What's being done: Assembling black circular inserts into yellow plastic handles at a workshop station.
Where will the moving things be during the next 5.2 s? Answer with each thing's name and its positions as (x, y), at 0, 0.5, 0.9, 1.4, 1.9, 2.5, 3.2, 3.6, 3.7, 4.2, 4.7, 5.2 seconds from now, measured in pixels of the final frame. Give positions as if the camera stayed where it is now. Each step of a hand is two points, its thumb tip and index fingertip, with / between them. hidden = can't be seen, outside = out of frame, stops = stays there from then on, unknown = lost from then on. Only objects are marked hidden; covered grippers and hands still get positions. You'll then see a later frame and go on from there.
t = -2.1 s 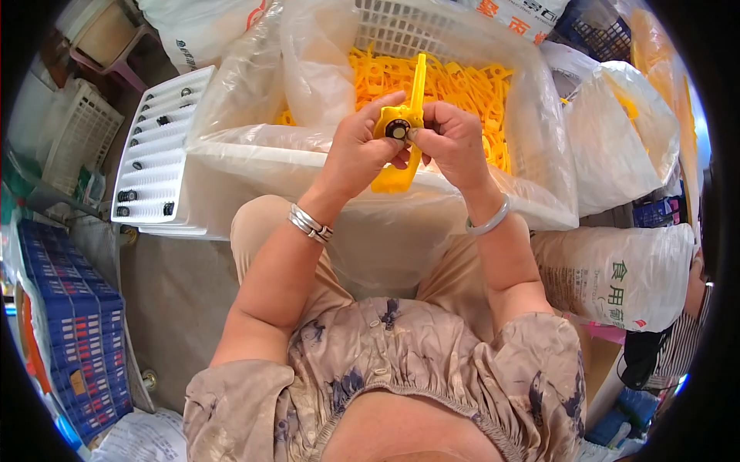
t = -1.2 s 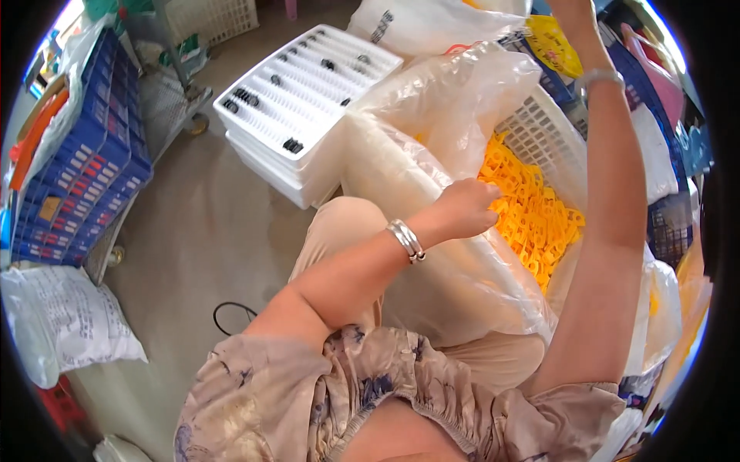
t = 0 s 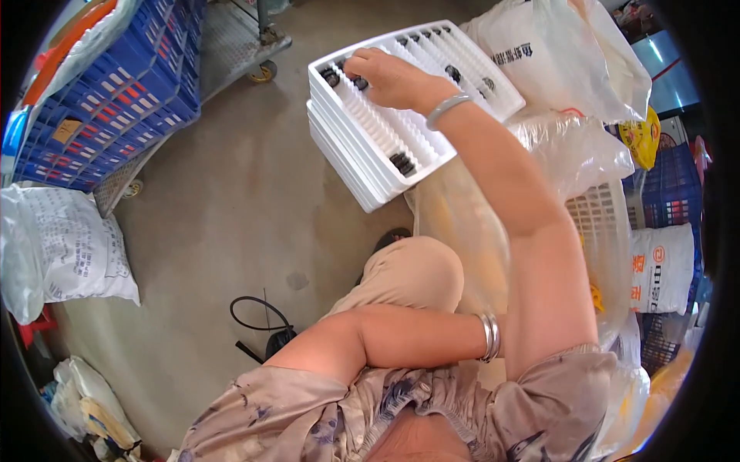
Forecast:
left hand: (507, 348)/(515, 339) (517, 355)/(524, 348) (516, 355)/(522, 347) (516, 353)/(520, 343) (491, 365)/(492, 354) (357, 109)/(327, 87) stops
right hand: (376, 85)/(349, 74) (419, 163)/(397, 154) (415, 169)/(402, 161) (412, 176)/(405, 167) (411, 168)/(399, 158) (372, 83)/(360, 74) (370, 87)/(365, 83) (374, 84)/(374, 83) (388, 75)/(388, 74) (360, 65)/(354, 62) (378, 49)/(375, 52) (368, 79)/(367, 79)

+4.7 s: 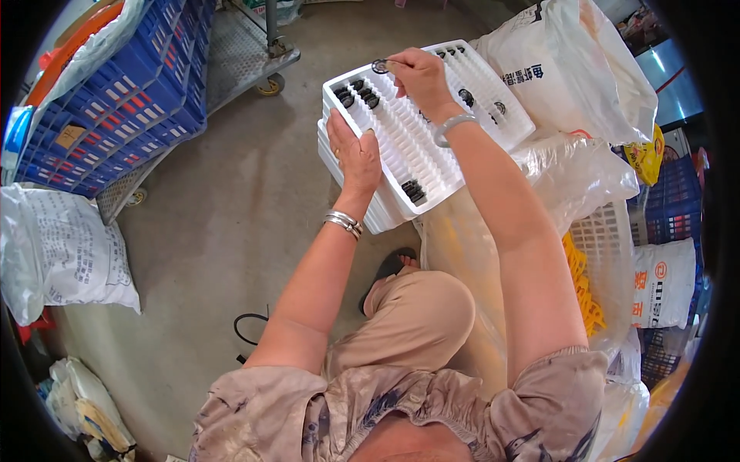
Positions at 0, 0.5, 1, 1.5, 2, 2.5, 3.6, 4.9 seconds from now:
white ribbed plastic tray: (425, 121) (427, 121) (429, 121) (427, 123) (426, 124) (441, 104) stops
black circular insert: hidden hidden hidden hidden (387, 73) (487, 148) (540, 212) hidden
bunch of black circular inserts: hidden hidden hidden hidden hidden (365, 79) (530, 198) hidden
right hand: (390, 67)/(387, 71) (379, 98)/(378, 98) (386, 100)/(379, 97) (376, 89)/(373, 87) (397, 73)/(393, 71) (499, 147)/(492, 147) (548, 221)/(543, 216) (544, 280)/(545, 265)

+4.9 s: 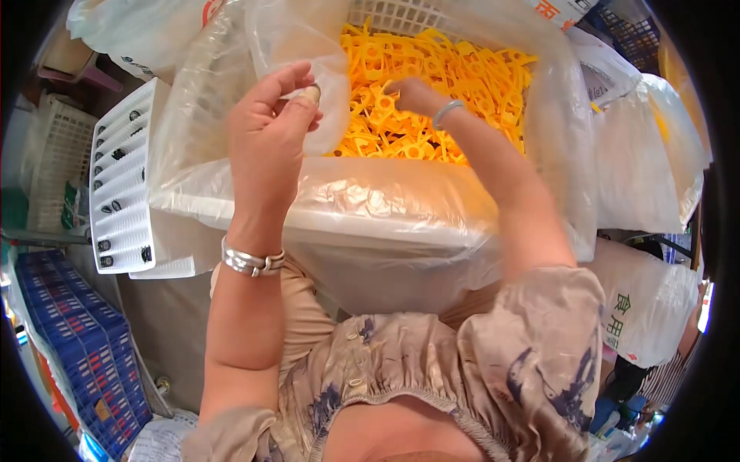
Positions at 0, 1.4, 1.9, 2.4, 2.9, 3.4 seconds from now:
yellow plastic handle: hidden (416, 177) (434, 180) (423, 184) (422, 173) (428, 172)
black circular insert: hidden (463, 144) (477, 138) (439, 175) (438, 168) (433, 165)
bunch of black circular inserts: hidden (502, 183) (511, 170) (498, 183) (483, 197) (474, 198)
left hand: (307, 94)/(307, 67) (412, 161)/(454, 139) (430, 170)/(468, 144) (384, 116)/(448, 150) (386, 117)/(443, 147) (392, 119)/(430, 142)
right hand: (399, 104)/(384, 91) (478, 163)/(482, 156) (479, 155)/(486, 136) (456, 188)/(453, 174) (455, 181)/(461, 161) (442, 183)/(453, 165)

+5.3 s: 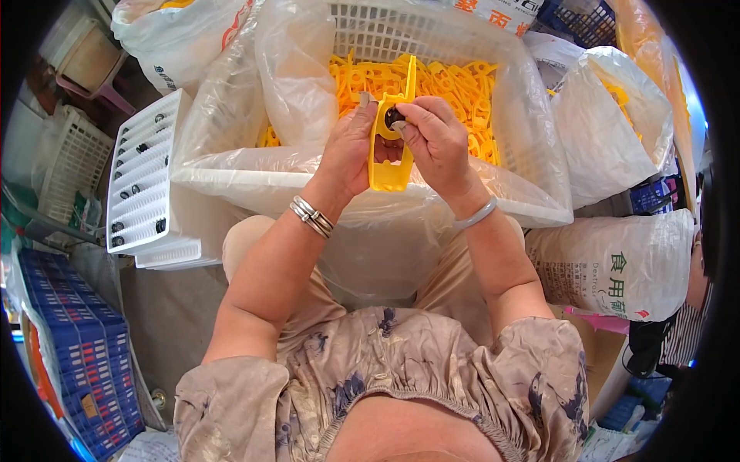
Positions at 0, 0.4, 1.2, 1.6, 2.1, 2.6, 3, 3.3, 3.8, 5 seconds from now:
yellow plastic handle: (393, 132) (394, 131) (400, 136) (398, 133) (397, 133) (387, 134) (374, 126) (384, 136) (383, 151) (389, 132)
black circular insert: (394, 118) (397, 116) (407, 123) (403, 121) (399, 119) (383, 173) (371, 157) (377, 163) (400, 140) (385, 121)
bunch of black circular inserts: hidden hidden (437, 131) (436, 131) (435, 130) (434, 129) (418, 159) hidden hidden (418, 142)
left hand: (367, 99)/(395, 110) (385, 106)/(402, 114) (390, 133)/(413, 111) (393, 129)/(411, 111) (388, 124)/(405, 110) (375, 122)/(387, 108) (363, 112)/(371, 102) (381, 120)/(383, 115) (390, 130)/(404, 132) (353, 103)/(387, 107)
right hand: (408, 121)/(405, 106) (406, 123)/(408, 108) (415, 130)/(418, 117) (410, 130)/(414, 118) (409, 130)/(412, 116) (412, 121)/(413, 109) (397, 165)/(383, 149) (395, 168)/(382, 155) (411, 134)/(403, 136) (393, 135)/(394, 114)

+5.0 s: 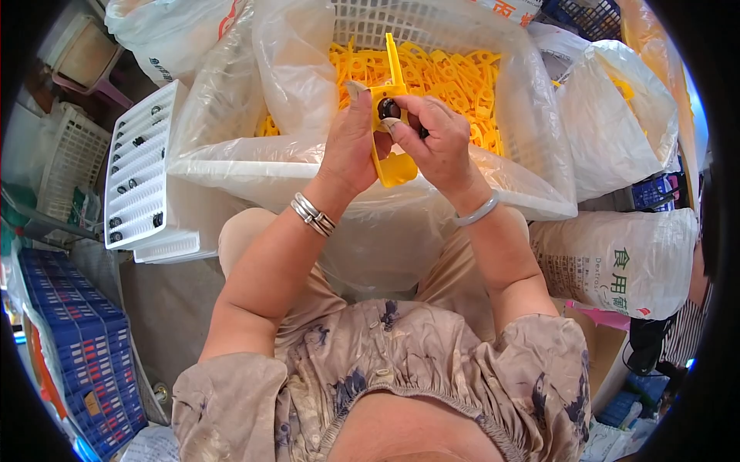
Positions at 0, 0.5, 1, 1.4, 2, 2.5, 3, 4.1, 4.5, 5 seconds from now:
yellow plastic handle: (392, 121) (397, 118) (393, 118) (398, 123) (402, 125) (393, 123) (394, 45) hidden hidden hidden
black circular insert: (388, 110) (397, 106) (394, 112) (398, 112) (400, 117) (392, 116) (401, 39) hidden hidden hidden
bunch of black circular inserts: (422, 132) (421, 128) (427, 123) (432, 119) (439, 114) (425, 115) hidden hidden hidden (402, 135)
left hand: (355, 91)/(390, 95) (382, 104)/(398, 95) (381, 109)/(392, 95) (387, 103)/(401, 95) (391, 115)/(397, 100) (389, 126)/(398, 100) (318, 78)/(309, 45) (264, 86)/(282, 76) (279, 82)/(292, 73) (360, 96)/(360, 75)
right hand: (397, 124)/(398, 102) (399, 118)/(408, 98) (396, 124)/(403, 110) (427, 103)/(417, 96) (419, 111)/(415, 106) (410, 118)/(404, 111) (418, 36)/(412, 18) (384, 114)/(378, 107) (380, 101)/(383, 98) (382, 110)/(369, 109)

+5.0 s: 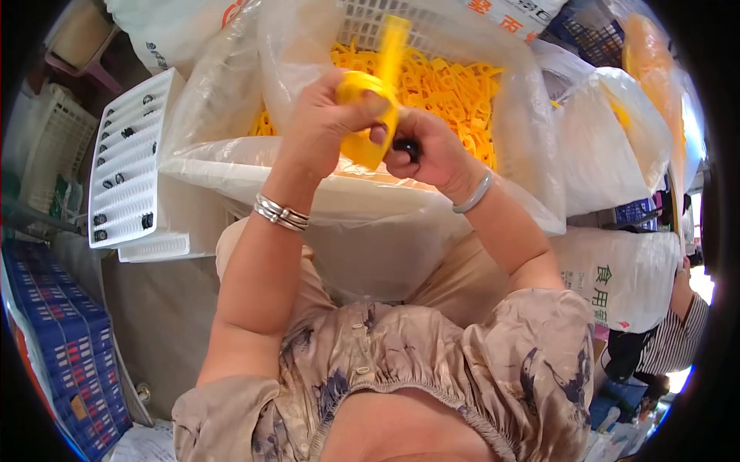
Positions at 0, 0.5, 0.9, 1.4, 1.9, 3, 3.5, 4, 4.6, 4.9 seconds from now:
yellow plastic handle: (372, 110) (395, 143) (394, 142) (377, 128) (385, 129) (407, 127) (405, 135) (409, 135) (405, 137) (397, 120)
black circular insert: (405, 148) (428, 132) (419, 134) (397, 131) (400, 125) (408, 120) (405, 124) (410, 128) (406, 128) (394, 115)
bunch of black circular inserts: (414, 154) (438, 135) (434, 132) (434, 137) (433, 142) hidden (443, 137) (449, 129) (444, 129) hidden
left hand: (377, 110)/(376, 86) (405, 126)/(411, 113) (408, 131)/(409, 116) (390, 125)/(381, 104) (351, 91)/(385, 99) (401, 126)/(413, 108) (396, 122)/(409, 107) (397, 123)/(412, 98) (397, 134)/(406, 97) (383, 124)/(392, 82)
right hand: (397, 125)/(383, 123) (431, 143)/(431, 94) (431, 138)/(431, 92) (414, 141)/(406, 119) (411, 139)/(411, 120) (410, 136)/(422, 123) (414, 133)/(422, 121) (427, 127)/(421, 117) (425, 130)/(420, 123) (409, 122)/(407, 120)

